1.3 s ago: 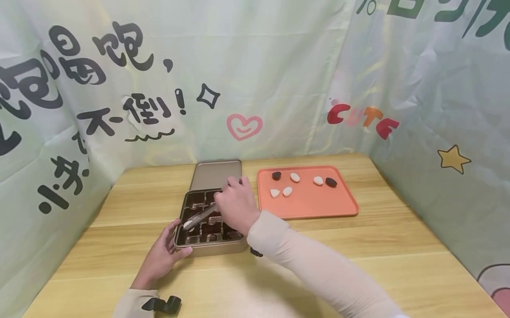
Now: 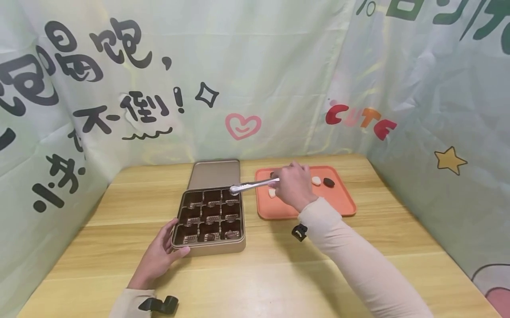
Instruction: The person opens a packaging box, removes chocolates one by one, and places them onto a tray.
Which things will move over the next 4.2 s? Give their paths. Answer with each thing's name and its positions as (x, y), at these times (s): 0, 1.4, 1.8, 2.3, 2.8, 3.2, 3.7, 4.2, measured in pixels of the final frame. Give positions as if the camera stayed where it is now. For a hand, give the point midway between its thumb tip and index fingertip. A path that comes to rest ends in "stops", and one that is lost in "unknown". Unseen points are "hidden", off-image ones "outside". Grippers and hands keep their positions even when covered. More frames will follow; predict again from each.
metal tongs: (257, 185) (309, 184) (319, 184) (310, 181) (284, 181) (267, 187) (250, 195) (232, 206)
round white chocolate: (234, 191) (290, 187) (299, 185) stops
right hand: (274, 185) (331, 186) (340, 188) (331, 185) (304, 181) (285, 188) (269, 193) (249, 202)

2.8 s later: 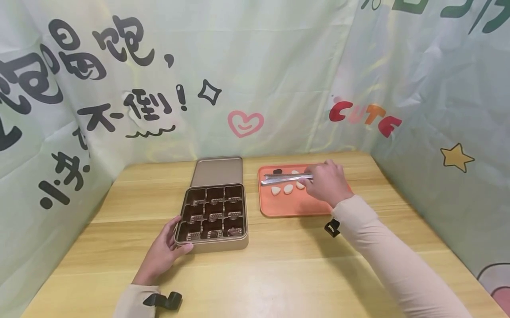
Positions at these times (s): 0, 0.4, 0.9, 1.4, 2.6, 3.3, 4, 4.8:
metal tongs: (287, 178) (270, 185) (252, 193) (235, 204) (220, 222) (223, 213) (239, 198) (277, 186)
dark heart-shaped chocolate: (213, 233) (213, 233) (213, 233) (213, 233) (213, 234) (209, 226) (223, 208) (260, 195)
right hand: (307, 179) (288, 186) (271, 191) (252, 199) (236, 207) (242, 205) (260, 191) (297, 186)

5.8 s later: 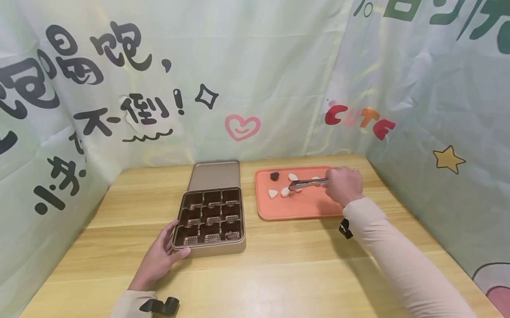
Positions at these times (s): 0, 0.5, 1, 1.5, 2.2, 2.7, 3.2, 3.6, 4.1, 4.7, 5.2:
metal tongs: (311, 183) (326, 184) (317, 182) (292, 185) (264, 198) (247, 213) (237, 225) (236, 225) (234, 223) (234, 216) (236, 208)
dark heart-shaped chocolate: (293, 187) (309, 189) (314, 191) stops
brown rectangular chocolate: (232, 235) (232, 235) (232, 235) (232, 235) (232, 235) (232, 235) (232, 235) (231, 235) (231, 234) (229, 232) (228, 224)
right hand: (332, 186) (347, 189) (337, 187) (314, 187) (282, 197) (267, 204) (253, 210) (256, 208) (257, 205) (258, 201) (256, 200)

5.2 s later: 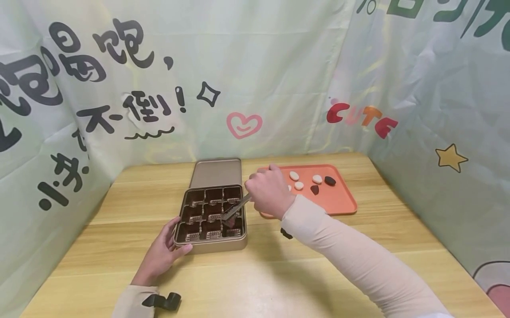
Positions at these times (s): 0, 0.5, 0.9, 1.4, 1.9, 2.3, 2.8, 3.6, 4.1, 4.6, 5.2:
metal tongs: (237, 206) (247, 194) (260, 185) (276, 184) (284, 186) (287, 188) (282, 186) (261, 196) (249, 211) (238, 223) (240, 224)
brown rectangular chocolate: (229, 222) (235, 209) (247, 199) (262, 197) (271, 199) (272, 203) (279, 208) stops
right hand: (258, 197) (267, 187) (281, 182) (296, 183) (305, 185) (307, 188) (302, 187) (281, 194) (270, 201) (256, 205) (249, 202)

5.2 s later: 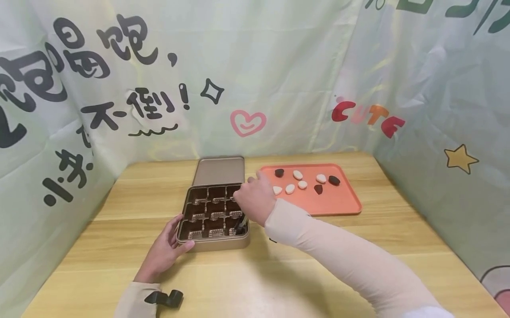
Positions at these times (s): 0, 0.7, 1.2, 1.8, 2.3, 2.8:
metal tongs: (243, 223) (245, 214) (251, 202) (266, 196) (284, 221) (291, 229)
right hand: (252, 202) (253, 195) (271, 187) (285, 197) (302, 219) (309, 230)

